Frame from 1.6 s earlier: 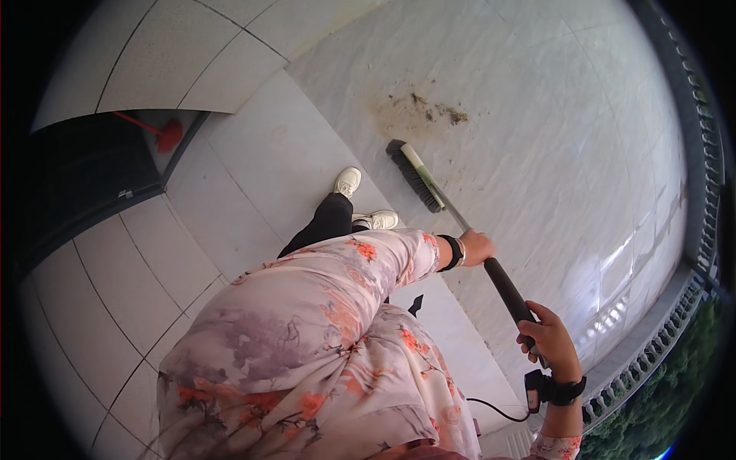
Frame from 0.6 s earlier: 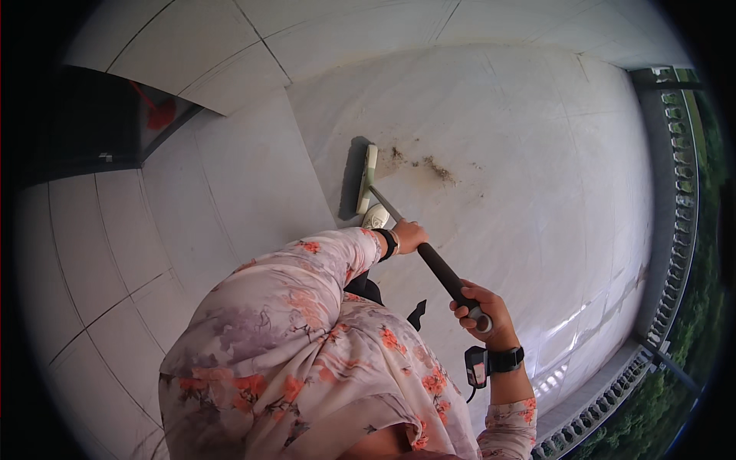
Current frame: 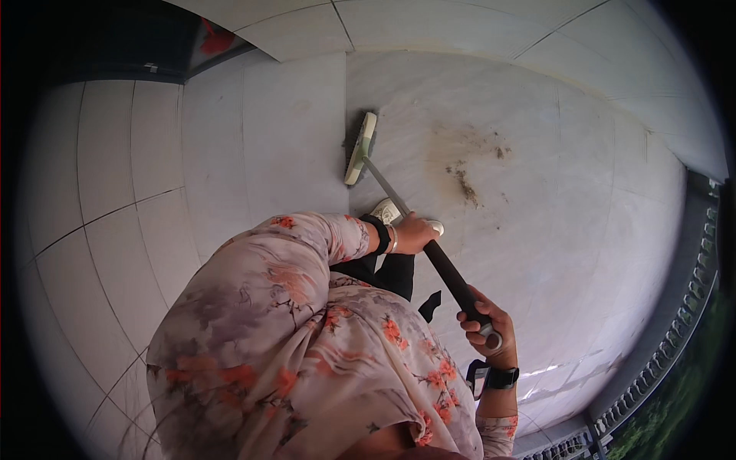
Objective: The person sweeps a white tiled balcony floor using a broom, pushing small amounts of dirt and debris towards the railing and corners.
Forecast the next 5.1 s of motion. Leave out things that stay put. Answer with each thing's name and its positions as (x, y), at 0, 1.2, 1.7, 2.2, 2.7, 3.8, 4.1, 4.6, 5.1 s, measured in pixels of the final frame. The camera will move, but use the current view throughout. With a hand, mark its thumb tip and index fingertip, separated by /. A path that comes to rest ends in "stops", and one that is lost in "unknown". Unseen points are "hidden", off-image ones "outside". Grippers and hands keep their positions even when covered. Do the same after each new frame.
green and cream broom with gray handle: (393, 197) (487, 225) (426, 225) (352, 193) (296, 205) (227, 200) (251, 210) (208, 205) (214, 197)
pile of brown dirt and debris: (471, 172) (427, 227) (262, 309) stops
left hand: (428, 244)/(428, 244) (497, 268)/(497, 267) (458, 290)/(456, 287) (396, 229)/(394, 228) (350, 232)/(348, 231) (282, 216)/(281, 215) (311, 234)/(306, 233) (268, 213)/(264, 212) (270, 208)/(268, 207)
right hand: (478, 307)/(465, 288) (481, 345)/(498, 322) (459, 390)/(470, 360) (404, 305)/(411, 281) (355, 294)/(361, 272) (262, 279)/(265, 265) (288, 322)/(293, 294) (223, 287)/(224, 267) (232, 271)/(232, 254)

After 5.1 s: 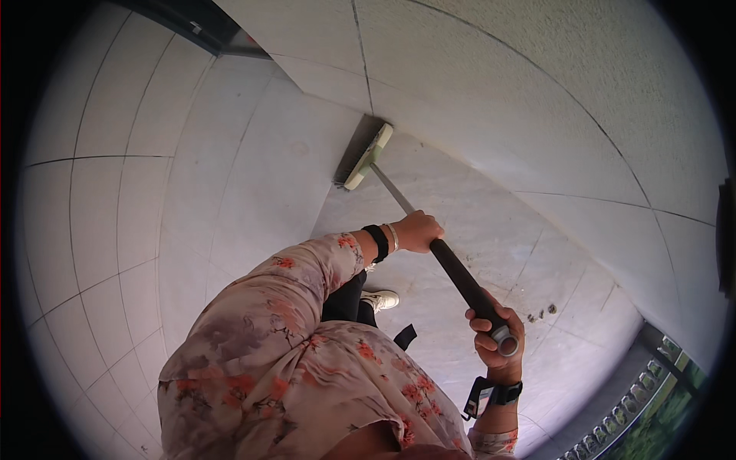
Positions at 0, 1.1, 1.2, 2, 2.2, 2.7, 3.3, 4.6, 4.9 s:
green and cream broom with gray handle: (401, 200) (503, 269) (506, 264) (559, 293) (514, 286) (543, 283) (513, 301) (500, 398) (484, 394)
left hand: (432, 240)/(429, 239) (501, 306)/(500, 305) (504, 307)/(503, 306) (540, 346)/(539, 346) (503, 334)/(502, 333) (524, 318)/(525, 317) (497, 339)/(499, 337) (537, 356)/(541, 355) (553, 379)/(556, 378)
right hand: (501, 301)/(480, 283) (559, 370)/(546, 352) (565, 371)/(551, 352) (568, 424)/(563, 398) (537, 407)/(525, 386) (551, 359)/(547, 347) (527, 402)/(523, 379) (482, 437)/(483, 425) (479, 425)/(478, 415)

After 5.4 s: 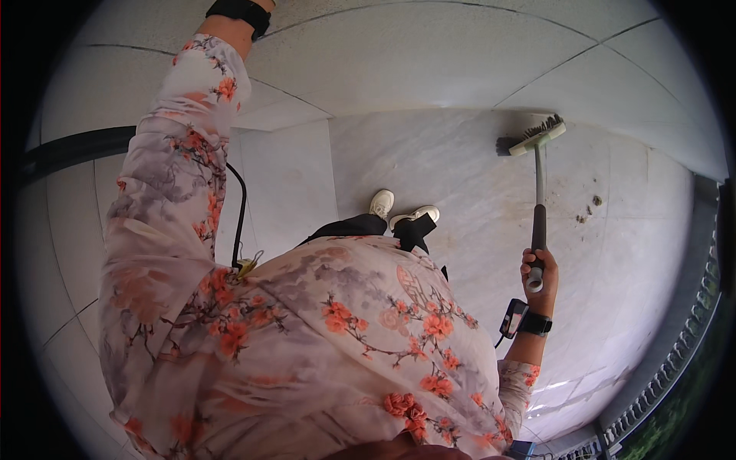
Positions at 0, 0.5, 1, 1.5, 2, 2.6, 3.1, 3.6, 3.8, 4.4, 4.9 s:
green and cream broom with gray handle: (541, 190) (545, 243) (458, 218) (479, 216) (561, 233) (482, 239) hidden hidden hidden hidden hidden
left hand: outside outside outside outside outside (337, 50)/(352, 24) unknown
right hand: (539, 251)/(536, 244) (539, 289)/(537, 290) (495, 338)/(488, 309) (533, 308)/(528, 289) (539, 330)/(543, 305) (536, 309)/(522, 288) unknown

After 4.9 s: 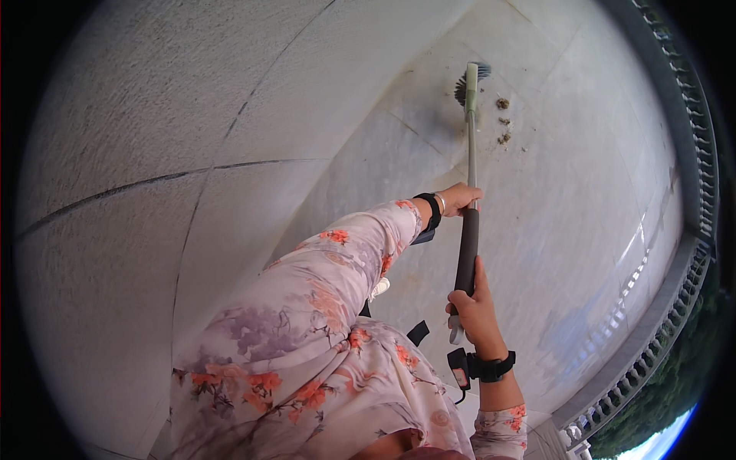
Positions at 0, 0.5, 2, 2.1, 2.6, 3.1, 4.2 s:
green and cream broom with gray handle: (471, 172) (436, 231) (502, 168) (481, 154) (519, 78) (417, 150) (406, 94)
left hand: (482, 198)/(477, 201) (470, 259)/(466, 263) (531, 208)/(527, 216) (510, 188)/(509, 191) (531, 102)/(527, 104) (451, 178)/(447, 181) (451, 130)/(445, 137)
right hand: (457, 296)/(477, 261) (548, 335)/(525, 304) (616, 284)/(589, 251) (598, 211)/(570, 199) (564, 137)/(555, 124) (518, 224)/(495, 201) (505, 228)/(493, 182)

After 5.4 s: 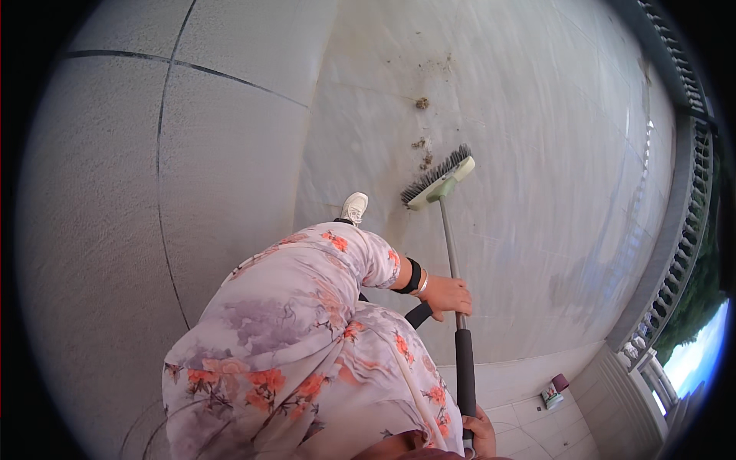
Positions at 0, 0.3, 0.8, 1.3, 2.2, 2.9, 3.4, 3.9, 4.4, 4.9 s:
green and cream broom with gray handle: (453, 262) (422, 282) (462, 236) (461, 249) (450, 236) (461, 224) (416, 214) (450, 217) (480, 221) (470, 216)
pile of brown dirt and debris: (423, 138) (423, 138) (489, 160) (206, 137) stops
left hand: (455, 320)/(461, 309) (415, 344)/(421, 341) (454, 277)/(454, 276) (456, 298)/(458, 297) (450, 285)/(452, 281) (467, 262)/(469, 258) (428, 262)/(429, 258) (451, 255)/(453, 252) (475, 257)/(476, 253) (460, 241)/(462, 239)
right hand: (464, 419)/(461, 411) (434, 406)/(432, 403) (448, 359)/(446, 351) (485, 357)/(481, 355) (481, 345)/(487, 328) (501, 336)/(511, 318) (439, 313)/(447, 289) (500, 328)/(505, 316) (517, 281)/(518, 269) (513, 309)/(514, 303)

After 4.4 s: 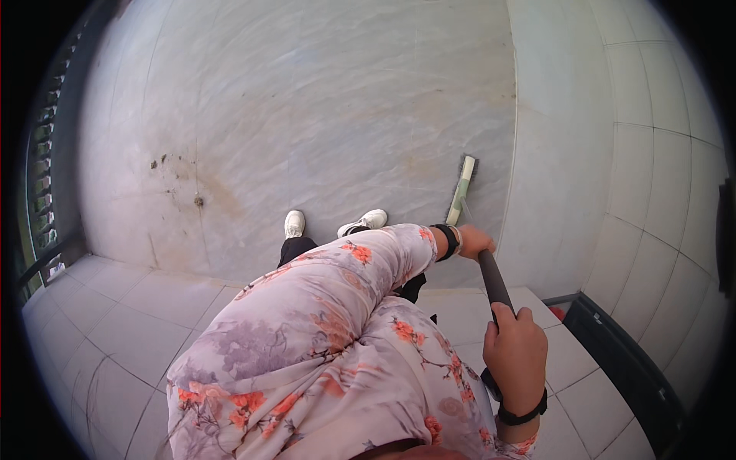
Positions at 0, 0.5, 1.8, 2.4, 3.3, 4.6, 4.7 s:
green and cream broom with gray handle: (470, 221) (454, 215) (513, 273) (467, 211) (495, 235) (319, 172) (308, 174)
left hand: (479, 261)/(480, 256) (460, 240)/(462, 236) (501, 295)/(505, 290) (469, 267)/(474, 261) (497, 292)/(500, 286) (384, 220)/(386, 213) (382, 216)/(384, 209)
right hand: (497, 329)/(502, 310) (519, 338)/(521, 330) (554, 388)/(560, 379) (517, 345)/(518, 341) (535, 440)/(532, 427) (314, 378)/(309, 358) (327, 379)/(323, 363)

